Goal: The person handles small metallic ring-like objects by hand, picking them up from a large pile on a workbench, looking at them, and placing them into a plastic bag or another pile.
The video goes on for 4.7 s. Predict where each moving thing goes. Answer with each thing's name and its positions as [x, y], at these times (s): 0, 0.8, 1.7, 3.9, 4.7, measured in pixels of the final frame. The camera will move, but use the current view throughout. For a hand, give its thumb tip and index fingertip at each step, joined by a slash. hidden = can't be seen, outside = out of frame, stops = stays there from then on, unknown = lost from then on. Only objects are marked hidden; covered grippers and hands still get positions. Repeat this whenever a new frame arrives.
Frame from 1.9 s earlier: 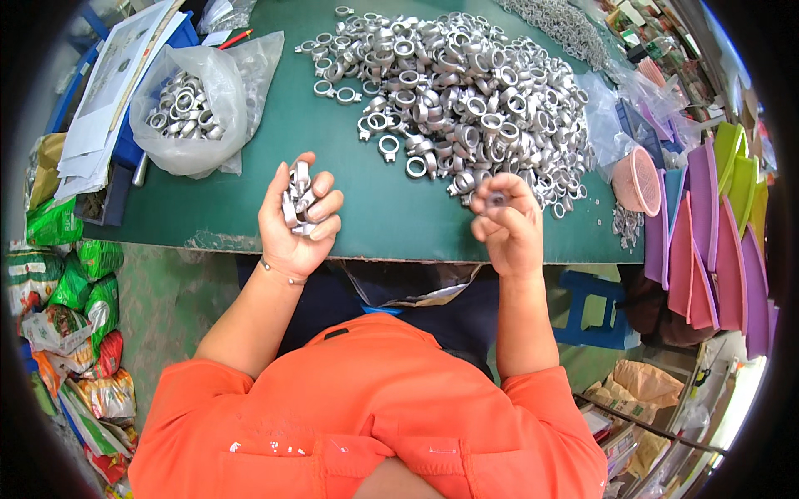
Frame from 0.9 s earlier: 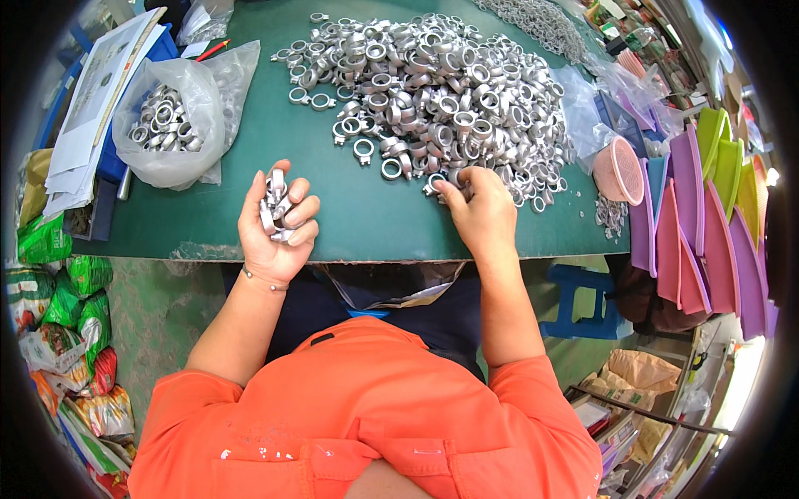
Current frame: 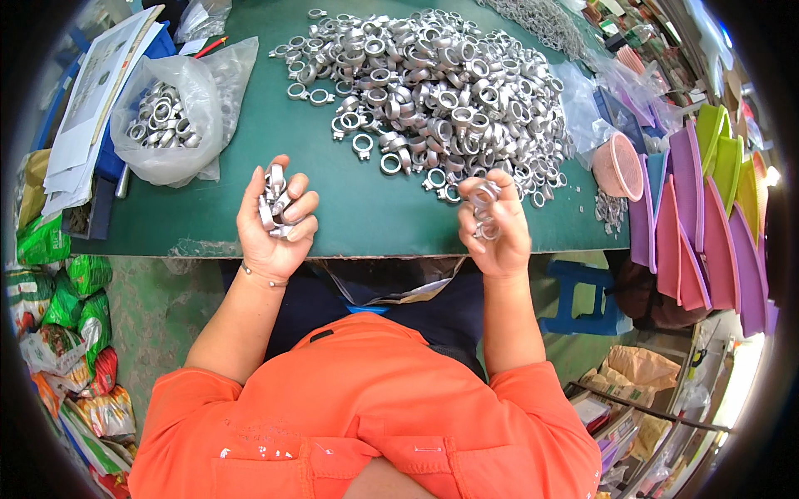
silver metal ring: [487, 227] [454, 240] hidden hidden hidden
silver metal ring: [483, 195] [419, 245] [441, 226] [408, 213] [377, 283]
right hand: [499, 206]/[494, 175] [425, 262]/[426, 242] [445, 236]/[445, 229] [429, 217]/[422, 197] [387, 298]/[391, 291]

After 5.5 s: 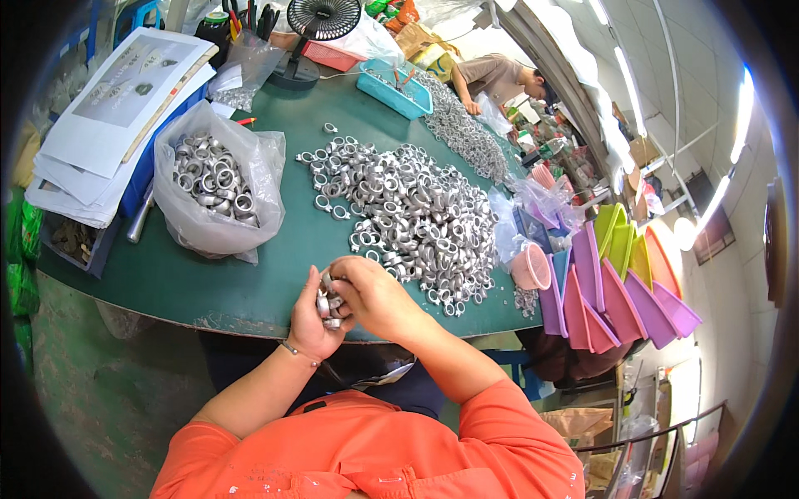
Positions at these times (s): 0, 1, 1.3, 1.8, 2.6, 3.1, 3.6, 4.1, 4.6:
silver metal ring: [393, 271] [393, 271] [393, 271] [383, 270] [401, 298] [400, 307] [407, 326] hidden hidden
right hand: [337, 289]/[336, 276] [400, 299]/[383, 289] [401, 302]/[398, 293] [386, 272]/[395, 271] [391, 308]/[404, 291] [417, 306]/[421, 303] [398, 340]/[403, 319] [373, 362]/[369, 353] [349, 278]/[357, 256]

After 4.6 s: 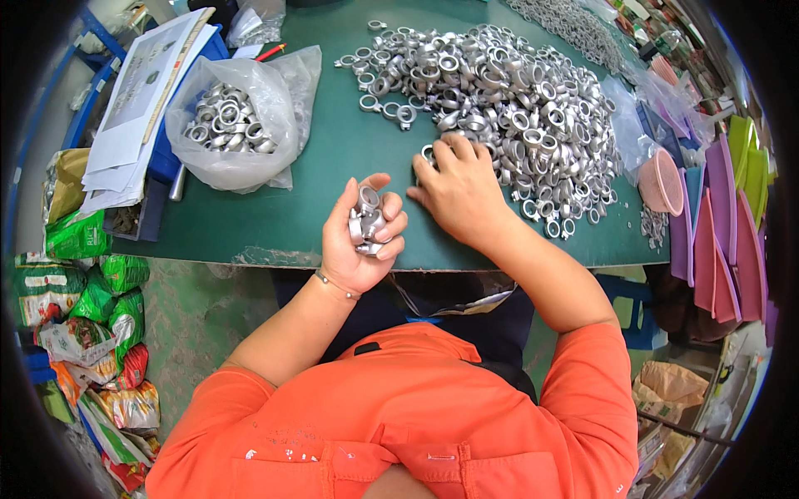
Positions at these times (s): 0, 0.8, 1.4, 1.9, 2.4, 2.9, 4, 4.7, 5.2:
handful of silver metal rings: [367, 221] [365, 218] [363, 219] [362, 220] [370, 222] [377, 224] [390, 219] [376, 221] [374, 220]
silver metal ring: [428, 153] [459, 234] stops
silver metal ring: hidden [485, 229] [499, 266] hidden hidden hidden hidden hidden hidden
silver metal ring: hidden [473, 220] [473, 220] [472, 223] [482, 243] [487, 236] [405, 214] hidden hidden
silver metal ring: hidden hidden hidden hidden hidden hidden hidden [506, 144] [526, 156]
right hand: [415, 192]/[422, 163] [479, 243]/[490, 233] [503, 275]/[512, 253] [487, 238]/[487, 229] [470, 260]/[498, 228] [471, 252]/[500, 225] [409, 217]/[404, 208] [509, 141]/[501, 134] [529, 153]/[523, 142]

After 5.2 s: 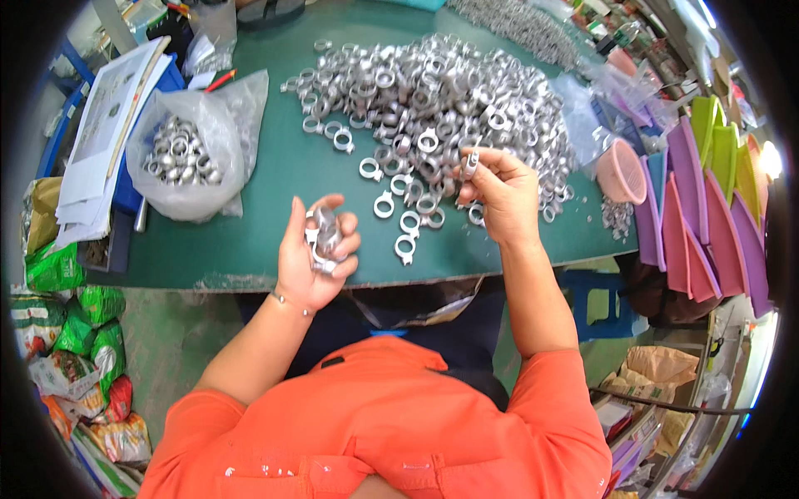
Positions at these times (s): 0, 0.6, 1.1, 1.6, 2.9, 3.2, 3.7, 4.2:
silver metal ring: [404, 247] [404, 247] [414, 262] [412, 297] hidden hidden hidden hidden
silver metal ring: [471, 163] [412, 296] hidden hidden hidden hidden hidden hidden
silver metal ring: [433, 217] [433, 217] [433, 217] [433, 217] [432, 230] [436, 245] hidden hidden
silver metal ring: [409, 223] [409, 223] [409, 223] [409, 223] [409, 223] [409, 223] [408, 220] [415, 263]
right hand: [473, 160]/[468, 149] [430, 278]/[425, 270] [427, 254]/[408, 241] [428, 299]/[425, 297] [423, 240]/[438, 220] [423, 262]/[434, 233] [429, 231]/[418, 219] [418, 279]/[421, 275]

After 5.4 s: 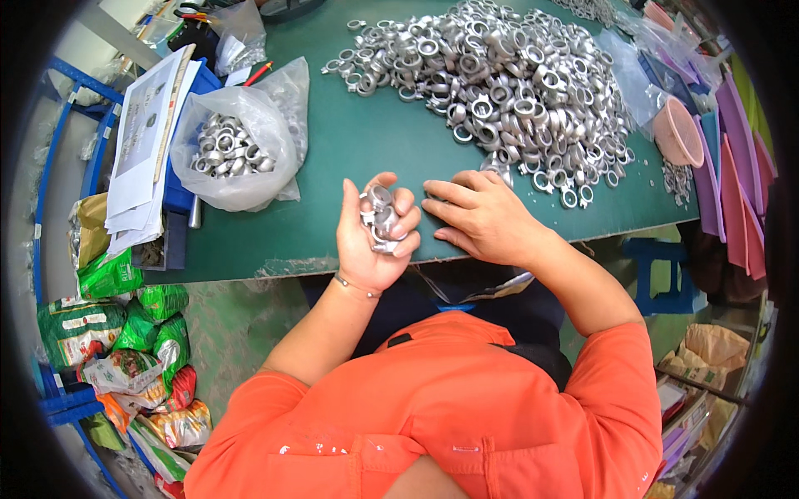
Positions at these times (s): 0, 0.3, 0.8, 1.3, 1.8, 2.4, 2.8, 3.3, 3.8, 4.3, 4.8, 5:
handful of silver metal rings: [381, 220] [378, 217] [379, 216] [410, 278] [429, 292] stops
silver metal ring: hidden [514, 179] [515, 197] [516, 210] hidden hidden hidden hidden hidden hidden hidden hidden
silver metal ring: hidden hidden hidden hidden [523, 202] [534, 248] hidden hidden hidden hidden hidden hidden
silver metal ring: hidden [490, 228] [490, 228] [490, 228] [490, 228] [490, 228] [490, 228] [505, 254] [462, 273] hidden hidden hidden
silver metal ring: hidden [494, 206] [494, 206] [494, 206] [494, 206] [494, 206] [494, 206] [494, 206] [494, 206] [506, 238] hidden hidden
left hand: [344, 180]/[389, 173] [344, 178]/[390, 171] [345, 178]/[391, 171] [401, 246]/[438, 242] [434, 301]/[435, 291] [435, 310]/[436, 303] [437, 312]/[439, 305] stops
right hand: [442, 229]/[433, 203] [517, 180]/[522, 171] [520, 206]/[515, 202] [519, 223]/[525, 189] [515, 215]/[527, 208] [534, 241]/[522, 245] [491, 263]/[491, 256] [510, 262]/[512, 250] [507, 240]/[506, 227] [514, 249]/[523, 235] [485, 241]/[484, 230] [481, 238]/[484, 229]

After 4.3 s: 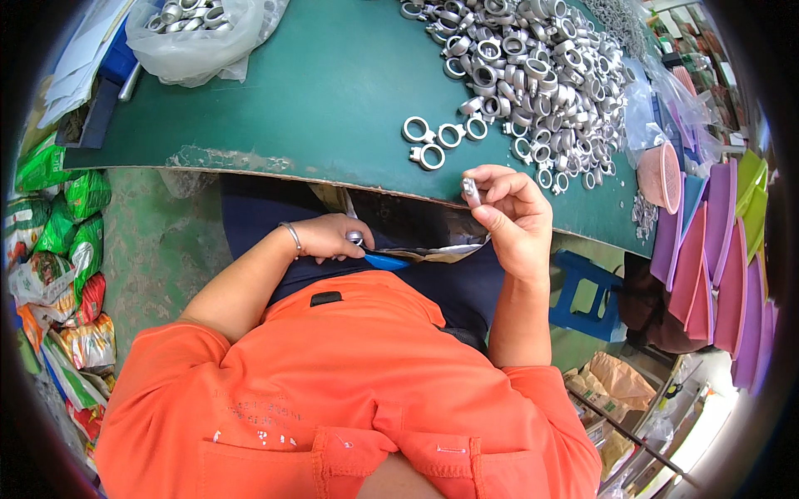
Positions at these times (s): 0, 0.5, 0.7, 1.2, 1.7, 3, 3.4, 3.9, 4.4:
silver metal ring: [431, 156] [431, 156] [434, 167] [439, 215] hidden hidden hidden hidden hidden
silver metal ring: [449, 135] [449, 135] [449, 135] [449, 135] [456, 160] hidden hidden hidden hidden
silver metal ring: [476, 127] [476, 127] [476, 127] [476, 127] [476, 127] [456, 219] hidden hidden hidden
silver metal ring: [416, 130] [416, 130] [416, 130] [416, 130] [416, 130] [416, 130] [415, 131] [435, 223] hidden
silver metal ring: hidden hidden hidden hidden [476, 103] [476, 103] [476, 103] [476, 103] [466, 120]
right hand: [474, 208]/[490, 196] [441, 190]/[446, 176] [438, 185]/[446, 175] [465, 221]/[466, 215] [447, 179]/[462, 171] [465, 235]/[473, 212] [407, 140]/[414, 115] [432, 223]/[436, 218] [456, 132]/[465, 117]

